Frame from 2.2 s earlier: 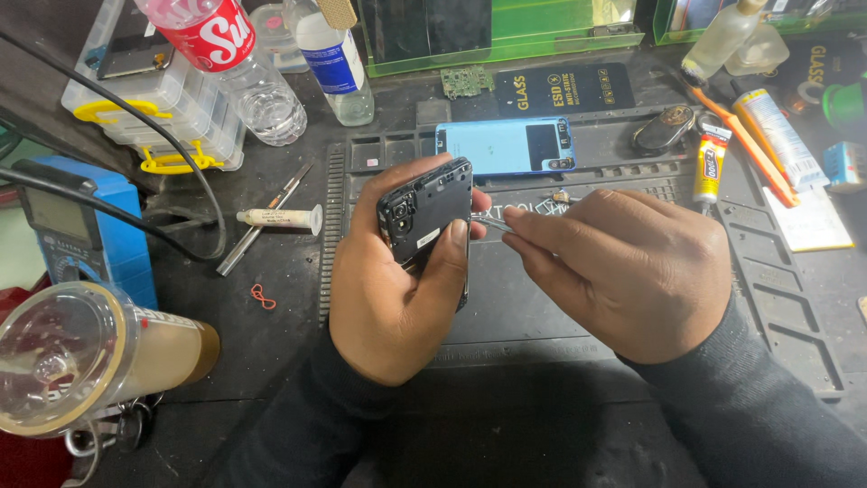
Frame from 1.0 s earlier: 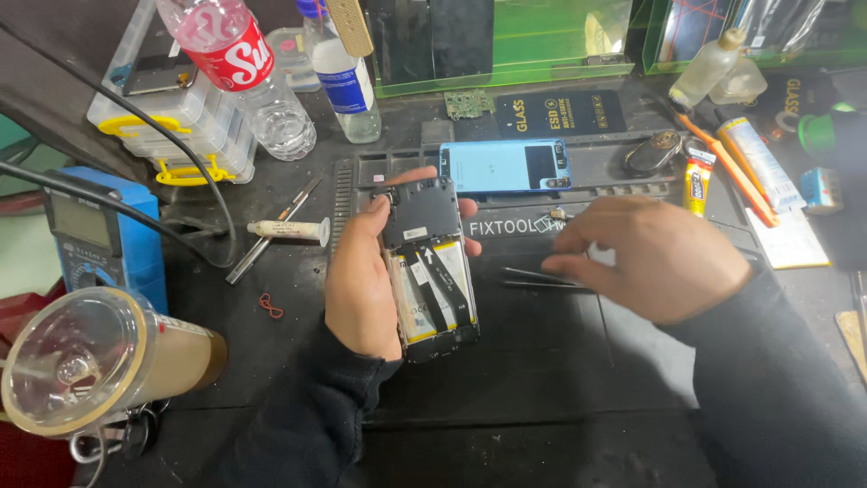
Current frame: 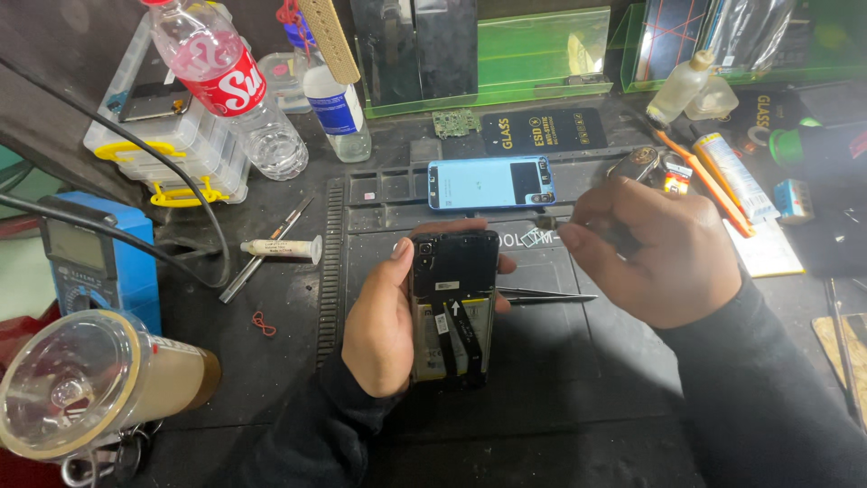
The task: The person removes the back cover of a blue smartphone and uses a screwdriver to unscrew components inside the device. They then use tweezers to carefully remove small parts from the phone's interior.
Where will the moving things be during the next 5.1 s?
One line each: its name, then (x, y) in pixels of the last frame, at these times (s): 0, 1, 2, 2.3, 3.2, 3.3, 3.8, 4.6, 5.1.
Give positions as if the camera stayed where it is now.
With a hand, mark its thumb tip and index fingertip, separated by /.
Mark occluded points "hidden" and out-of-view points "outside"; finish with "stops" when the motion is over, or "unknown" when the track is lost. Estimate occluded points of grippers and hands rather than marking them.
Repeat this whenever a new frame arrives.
opened black smartphone: (454, 306) (435, 290) (440, 263) (436, 250) (447, 247) (424, 265) (415, 256) (398, 261) (393, 257)
dark-handled pry blade tool: (561, 224) (488, 277) (484, 275) (498, 278) (520, 271) (542, 276) (566, 277) (543, 278) (543, 283)
left hand: (408, 243)/(484, 232) (411, 236)/(457, 203) (421, 239)/(441, 186) (425, 235)/(441, 183) (435, 239)/(442, 185) (421, 246)/(420, 188) (408, 225)/(408, 186) (396, 237)/(398, 191) (391, 234)/(393, 191)
right hand: (572, 230)/(583, 221) (509, 284)/(489, 262) (502, 277)/(496, 273) (480, 287)/(495, 281) (505, 278)/(523, 282) (484, 291)/(507, 271) (529, 281)/(542, 290) (515, 294)/(511, 276) (504, 295)/(504, 268)

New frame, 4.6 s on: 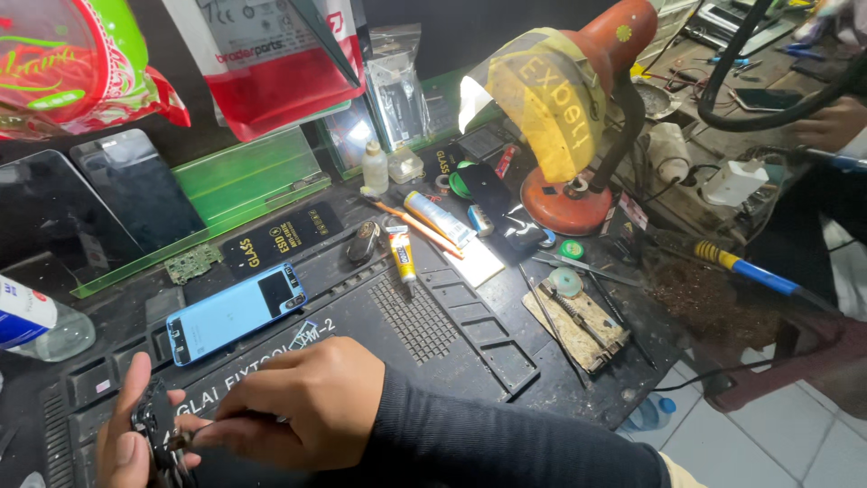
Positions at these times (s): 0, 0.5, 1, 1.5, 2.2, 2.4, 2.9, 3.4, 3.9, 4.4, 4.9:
opened black smartphone: (160, 441) (153, 439) (255, 359) (185, 392) (139, 449) (126, 454) (108, 454) (88, 463) (90, 467) (105, 453) (165, 449)
dark-handled pry blade tool: (198, 434) (216, 430) (318, 364) (272, 385) (274, 331) (277, 306) hidden hidden hidden hidden (196, 405)
left hand: (134, 422)/(140, 363) (128, 422)/(136, 365) (225, 368)/(237, 293) (144, 407)/(172, 322) (39, 438)/(89, 372) (13, 450)/(67, 375) outside/(51, 377) outside/(21, 389) outside/(26, 390) outside/(41, 384) (59, 443)/(133, 363)
right hand: (210, 447)/(223, 422) (210, 449)/(220, 415) (299, 387)/(297, 356) (255, 400)/(256, 377) (267, 340)/(260, 328) (274, 313)/(265, 299) (245, 315)/(254, 308) (235, 309)/(240, 302) (292, 319)/(287, 306) (276, 320)/(275, 314) (250, 394)/(202, 390)

